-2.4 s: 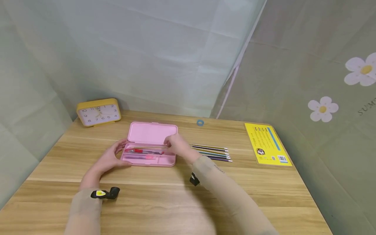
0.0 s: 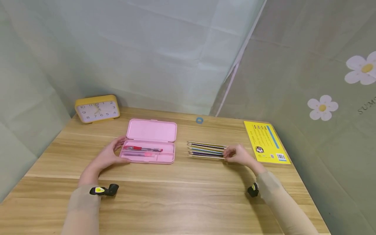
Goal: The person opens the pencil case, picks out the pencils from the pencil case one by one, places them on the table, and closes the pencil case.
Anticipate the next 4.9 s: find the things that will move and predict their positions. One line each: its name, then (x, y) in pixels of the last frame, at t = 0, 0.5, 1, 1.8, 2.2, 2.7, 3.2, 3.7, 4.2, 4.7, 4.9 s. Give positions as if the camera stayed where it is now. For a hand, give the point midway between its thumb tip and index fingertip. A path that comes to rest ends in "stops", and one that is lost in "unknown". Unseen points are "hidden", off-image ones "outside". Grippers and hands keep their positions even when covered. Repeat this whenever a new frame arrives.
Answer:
light yellow pencil: (210, 157) (210, 159) (211, 160) (212, 161) (227, 163) stops
right hand: (218, 159) (219, 161) (220, 163) (219, 161) (206, 148) (185, 130) (172, 128) (168, 128) (167, 125) (164, 127) (164, 131)

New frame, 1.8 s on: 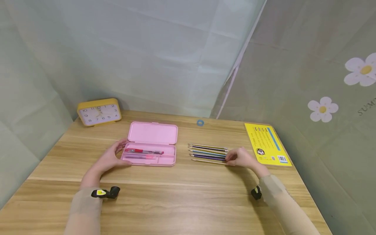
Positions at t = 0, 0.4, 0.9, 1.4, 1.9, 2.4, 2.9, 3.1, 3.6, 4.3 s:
pink pencil case: (150, 145) (150, 145) (150, 145) (150, 145) (150, 145) (150, 145) (149, 147) (149, 150) (147, 153) (148, 153)
light yellow pencil: (213, 163) (227, 164) stops
right hand: (220, 163) (207, 150) (186, 132) (173, 130) (169, 130) (168, 128) (165, 129) (165, 134) (164, 148) (162, 153)

